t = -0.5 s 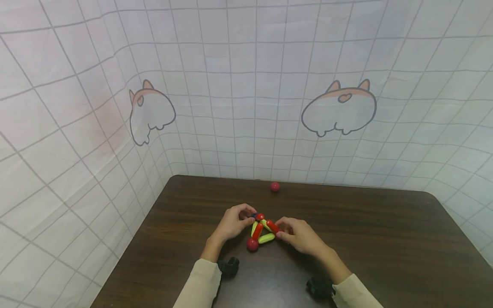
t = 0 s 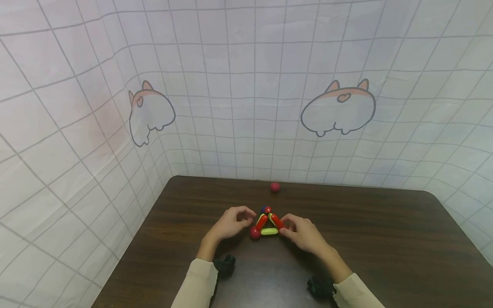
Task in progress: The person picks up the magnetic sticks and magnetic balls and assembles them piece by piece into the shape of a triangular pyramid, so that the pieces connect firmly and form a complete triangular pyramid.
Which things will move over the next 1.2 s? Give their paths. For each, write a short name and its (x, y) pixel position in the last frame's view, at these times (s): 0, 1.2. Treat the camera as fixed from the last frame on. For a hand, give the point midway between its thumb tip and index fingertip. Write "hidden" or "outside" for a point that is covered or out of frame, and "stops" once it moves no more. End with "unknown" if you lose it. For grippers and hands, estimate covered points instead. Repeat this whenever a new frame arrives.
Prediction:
right hand: (277, 225) (289, 208)

